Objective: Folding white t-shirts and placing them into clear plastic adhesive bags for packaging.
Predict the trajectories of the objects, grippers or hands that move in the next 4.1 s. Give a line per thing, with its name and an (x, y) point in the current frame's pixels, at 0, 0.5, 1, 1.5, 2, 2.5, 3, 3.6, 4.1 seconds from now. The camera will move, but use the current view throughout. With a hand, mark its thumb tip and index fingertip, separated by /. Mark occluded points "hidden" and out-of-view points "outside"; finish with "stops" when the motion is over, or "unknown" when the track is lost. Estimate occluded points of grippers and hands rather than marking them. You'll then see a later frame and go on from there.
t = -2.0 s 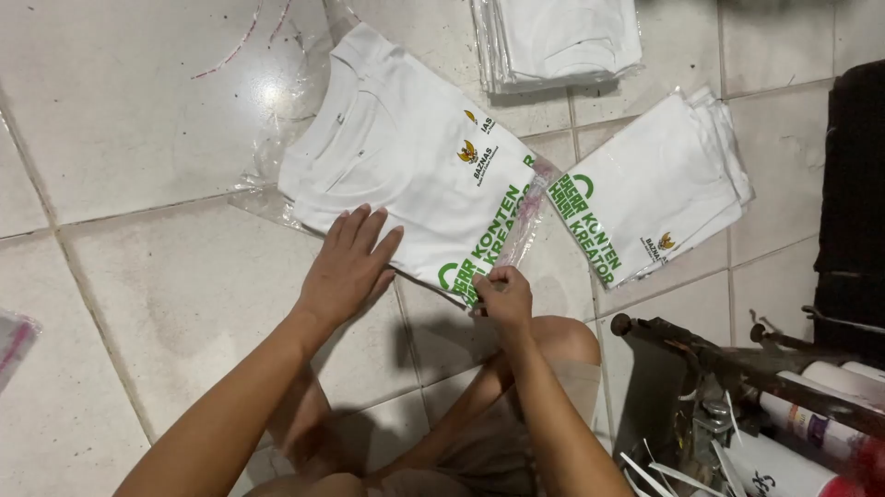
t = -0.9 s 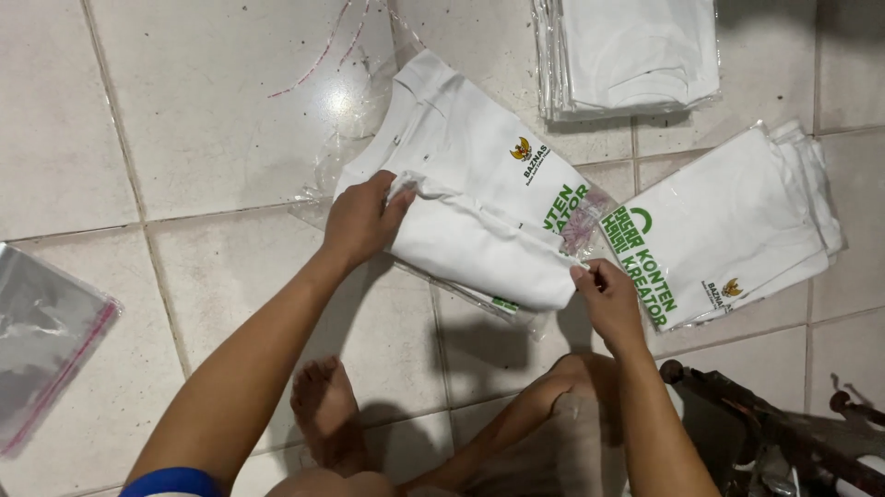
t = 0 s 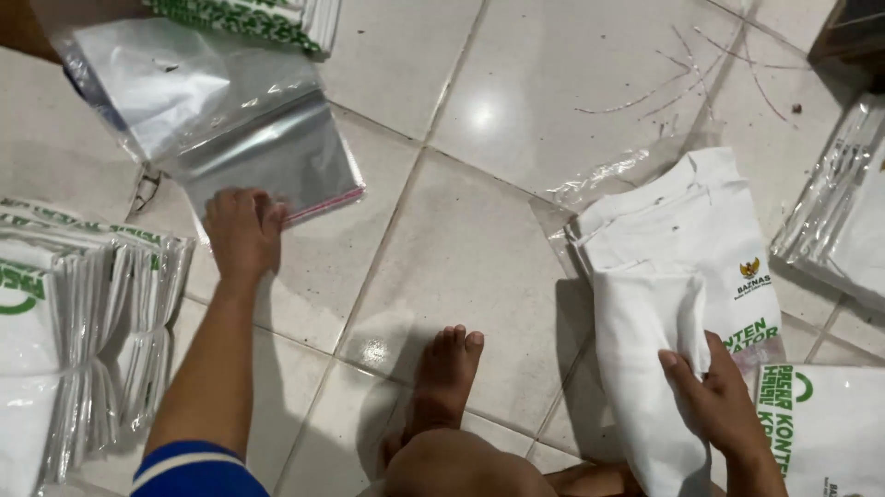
white printed t-shirt: (653, 376) (603, 383) (592, 385) (606, 407) (606, 399) (630, 395) (591, 382) (556, 379) (528, 379)
clear plastic adhesive bag: hidden hidden (245, 168) (266, 159) (273, 162) (447, 224) (462, 181) stops
thin pink adhesive liner strip: hidden hidden hidden hidden hidden (503, 314) (478, 288) (474, 284) hidden
left hand: (280, 205)/(267, 203) (259, 192)/(258, 200) (333, 222)/(335, 220) (321, 223)/(320, 184) (338, 214)/(343, 186) (484, 304)/(483, 262) (451, 282)/(451, 263) (420, 273)/(433, 278) (428, 280)/(442, 270)
right hand: (667, 352)/(674, 337) (612, 364)/(621, 353) (602, 368)/(611, 364) (617, 390)/(620, 379) (616, 385)/(620, 373) (642, 384)/(646, 375) (603, 380)/(613, 356) (569, 378)/(574, 354) (539, 374)/(544, 350)

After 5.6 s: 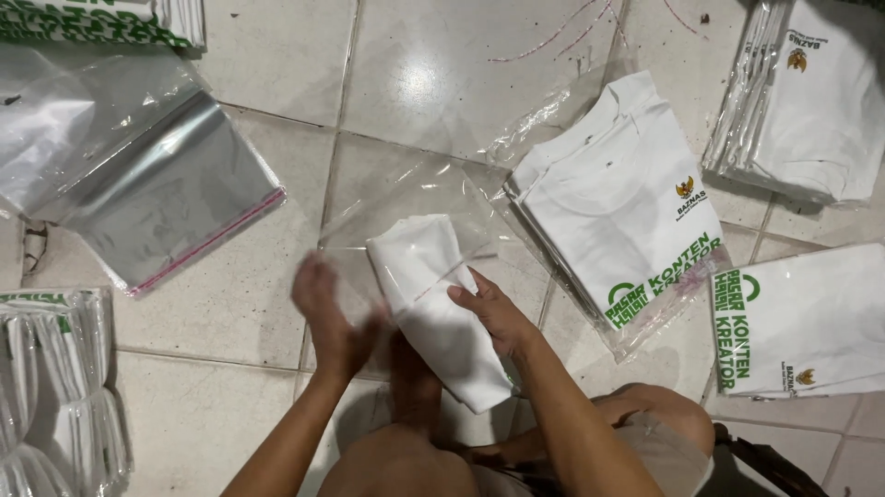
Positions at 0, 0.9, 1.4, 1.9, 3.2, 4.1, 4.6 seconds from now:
white printed t-shirt: (440, 311) (413, 274) (393, 242) (433, 198) (430, 192) (445, 178) (418, 181)
clear plastic adhesive bag: (408, 207) (396, 213) (391, 206) (407, 186) (400, 173) (419, 164) (403, 165)
thin pink adhesive liner strip: (431, 286) (443, 292) (449, 295) hidden hidden hidden hidden
left hand: (389, 309)/(335, 268) (424, 307)/(407, 303) (371, 279)/(390, 280) (361, 272)/(338, 257) (438, 289)/(426, 277) (383, 245)/(388, 257) (383, 242)/(389, 252)
right hand: (463, 290)/(460, 269) (418, 286)/(432, 261) (451, 287)/(452, 286) (499, 252)/(510, 255) (429, 246)/(426, 206) (433, 198)/(427, 168) (348, 189)/(338, 157)

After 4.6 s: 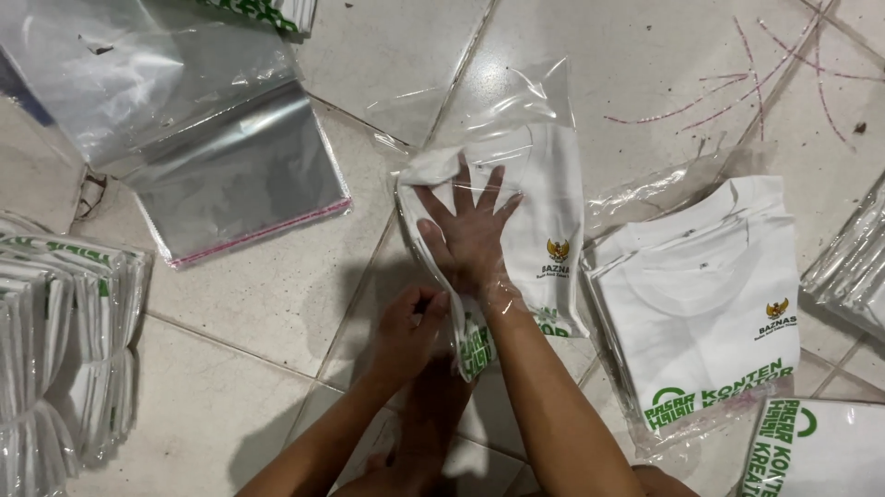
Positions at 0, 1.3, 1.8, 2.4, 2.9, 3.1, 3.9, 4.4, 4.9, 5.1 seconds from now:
white printed t-shirt: (495, 235) (471, 238) (459, 244) (464, 243) (467, 215) (468, 203) (458, 325) (455, 295) (458, 271) (453, 266)
clear plastic adhesive bag: (484, 214) (466, 213) (457, 219) (464, 220) (465, 204) (466, 194) (460, 310) (454, 279) (456, 256) (452, 251)
thin pink adhesive liner strip: hidden hidden hidden hidden hidden hidden (469, 191) (453, 162) (455, 143) (450, 138)
left hand: (443, 294)/(444, 302) (399, 241)/(381, 239) (390, 238)/(376, 242) (373, 301)/(381, 315) (376, 287)/(385, 285) (354, 248)/(360, 246) (357, 266)/(337, 244) (378, 226)/(366, 229) (363, 171)/(367, 179) (364, 168)/(372, 170)
right hand: (419, 223)/(417, 185) (533, 291)/(562, 273) (545, 298)/(547, 304) (546, 314)/(541, 336) (575, 290)/(568, 302) (612, 254)/(607, 264) (579, 282)/(584, 267) (540, 249)/(545, 253) (555, 162)/(560, 164) (543, 119)/(550, 116)

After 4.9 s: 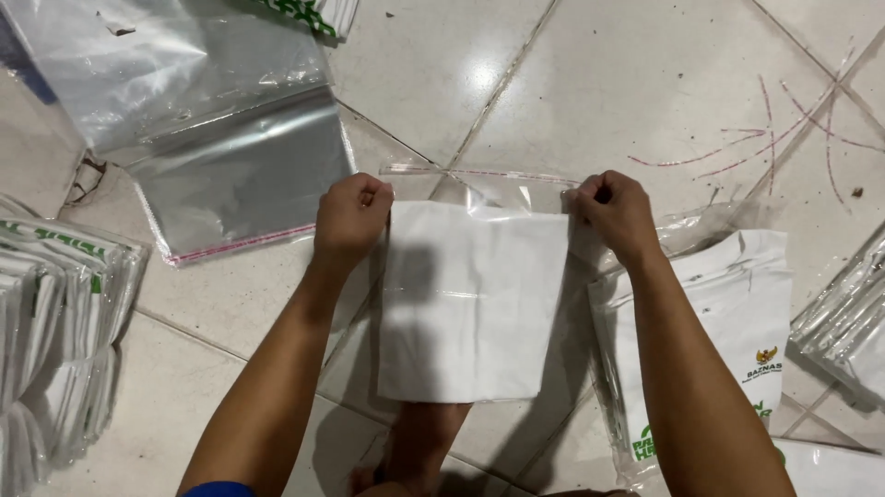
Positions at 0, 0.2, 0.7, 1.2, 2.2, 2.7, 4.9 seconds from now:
white printed t-shirt: (473, 301) (470, 297) (467, 294) (462, 290) (472, 296) (474, 289) outside
clear plastic adhesive bag: (473, 286) (470, 282) (470, 279) (462, 277) (473, 281) (474, 283) outside
thin pink adhesive liner strip: (481, 173) (478, 169) (505, 170) (485, 172) (788, 135) stops
left hand: (384, 189)/(386, 197) (387, 187)/(393, 188) (388, 182)/(400, 186) (390, 176)/(400, 178) (390, 167)/(391, 167) (388, 176)/(395, 172) (544, 378)/(560, 342)
right hand: (574, 199)/(579, 201) (571, 159)/(577, 155) (397, 177)/(409, 178) (507, 130)/(507, 135) (566, 181)/(575, 187) (575, 194)/(577, 191) outside

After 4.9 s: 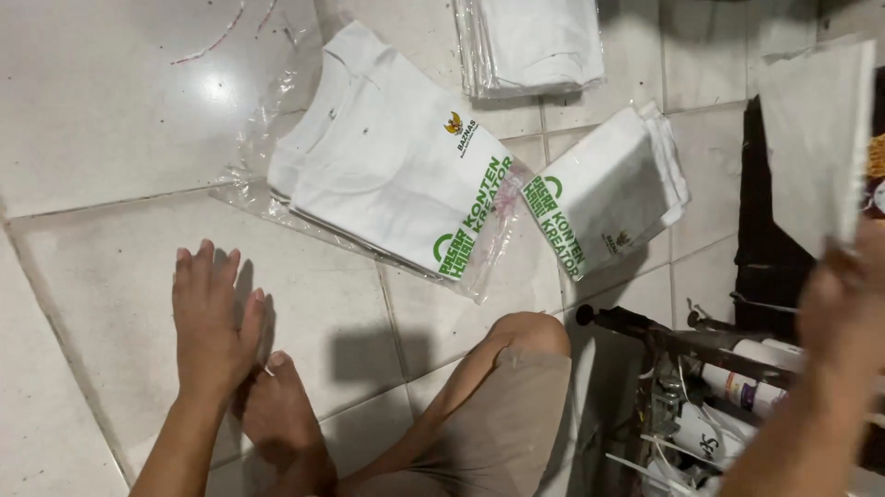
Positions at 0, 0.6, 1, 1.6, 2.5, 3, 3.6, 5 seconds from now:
white printed t-shirt: (819, 145) (622, 188) stops
clear plastic adhesive bag: (819, 145) (622, 188) stops
white printed t-shirt: (394, 155) (394, 155) (394, 155) (394, 155) (394, 155) (394, 155) (393, 152) (394, 185)
clear plastic adhesive bag: hidden hidden outside outside outside (60, 246) (124, 202) (124, 202)
left hand: (255, 295)/(237, 256) (7, 417)/outside outside outside (75, 395)/(88, 394) (230, 304)/(208, 300) (382, 254)/(385, 219) (354, 126)/(338, 102)
right hand: (834, 249)/(831, 225) (449, 280)/(459, 250) (465, 268)/(470, 248) (372, 294)/(374, 266) (332, 335)/(326, 315) (465, 274)/(479, 257) (466, 252)/(469, 261) (404, 179)/(420, 157)

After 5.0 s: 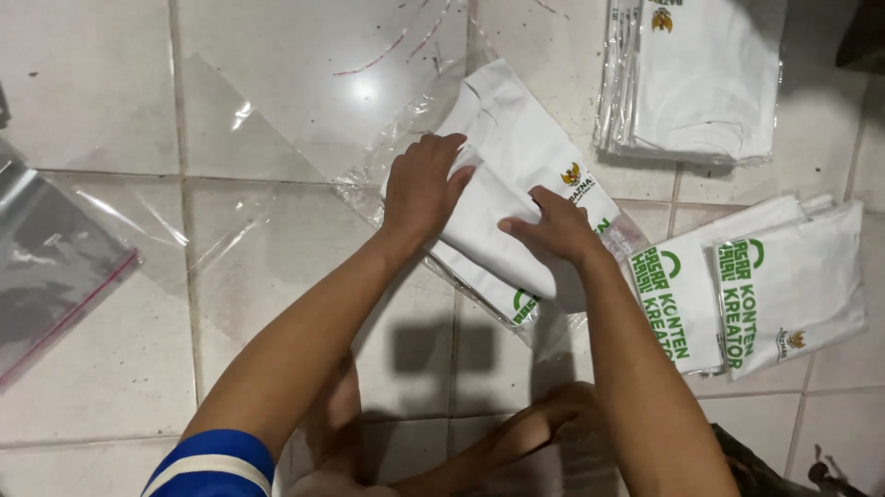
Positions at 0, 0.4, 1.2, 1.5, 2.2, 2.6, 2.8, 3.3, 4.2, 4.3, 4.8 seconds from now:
white printed t-shirt: (491, 228) (487, 308) (369, 389) (328, 382) (332, 367) (315, 365) (312, 363) (280, 327) (259, 272) (258, 259) (295, 220)
clear plastic adhesive bag: (249, 186) (215, 207) (151, 218) (145, 225) (124, 231) (197, 241) (210, 235) (196, 256) (191, 267) (191, 262) (205, 229)
left hand: (468, 166)/(461, 140) (304, 325)/(287, 304) (243, 326)/(251, 325) (236, 315)/(242, 296) (241, 322)/(249, 301) (292, 389)/(299, 357) (186, 336)/(156, 345) (274, 359)/(273, 345) (261, 363)/(265, 341) (248, 357)/(253, 334) (294, 366)/(265, 350)
right hand: (502, 226)/(525, 207) (481, 289)/(489, 253) (378, 378)/(386, 347) (346, 383)/(345, 344) (341, 350)/(338, 317) (315, 339)/(315, 307) (320, 348)/(318, 317) (292, 359)/(305, 319) (339, 314)/(345, 318) (348, 296)/(352, 300) (355, 282)/(403, 281)

